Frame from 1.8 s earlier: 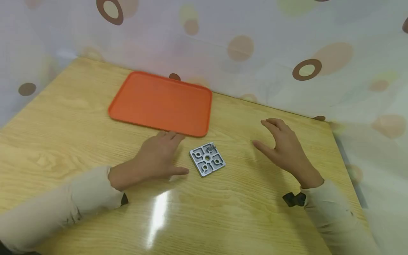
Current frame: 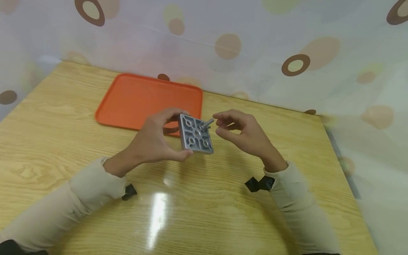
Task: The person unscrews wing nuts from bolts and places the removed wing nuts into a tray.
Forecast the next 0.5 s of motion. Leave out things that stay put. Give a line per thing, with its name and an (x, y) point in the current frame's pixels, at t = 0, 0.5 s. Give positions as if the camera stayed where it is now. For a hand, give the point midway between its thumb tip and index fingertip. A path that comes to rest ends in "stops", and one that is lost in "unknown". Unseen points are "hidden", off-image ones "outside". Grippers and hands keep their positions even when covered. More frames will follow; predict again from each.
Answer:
square metal plate with bolt: (196, 134) (184, 131)
metal wing nut: (203, 127) (191, 128)
left hand: (197, 136) (188, 125)
right hand: (221, 125) (208, 125)

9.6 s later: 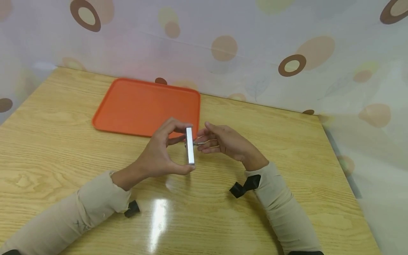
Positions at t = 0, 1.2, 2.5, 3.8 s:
right hand: (205, 131) (200, 145) (201, 140) (201, 141)

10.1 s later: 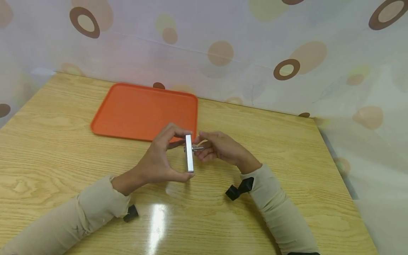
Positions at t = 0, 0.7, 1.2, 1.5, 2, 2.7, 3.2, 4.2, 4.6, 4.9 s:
right hand: (201, 140) (199, 145) (199, 144) (199, 144) (200, 146) (203, 141) (200, 142) (200, 145) stops

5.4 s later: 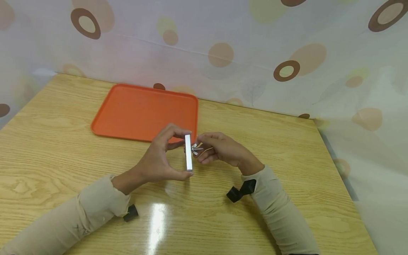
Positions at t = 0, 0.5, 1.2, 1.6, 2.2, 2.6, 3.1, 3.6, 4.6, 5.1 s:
right hand: (202, 141) (200, 144) (200, 146) (201, 147) (202, 142) (201, 148) (201, 149) (203, 140) (200, 146) (200, 150)

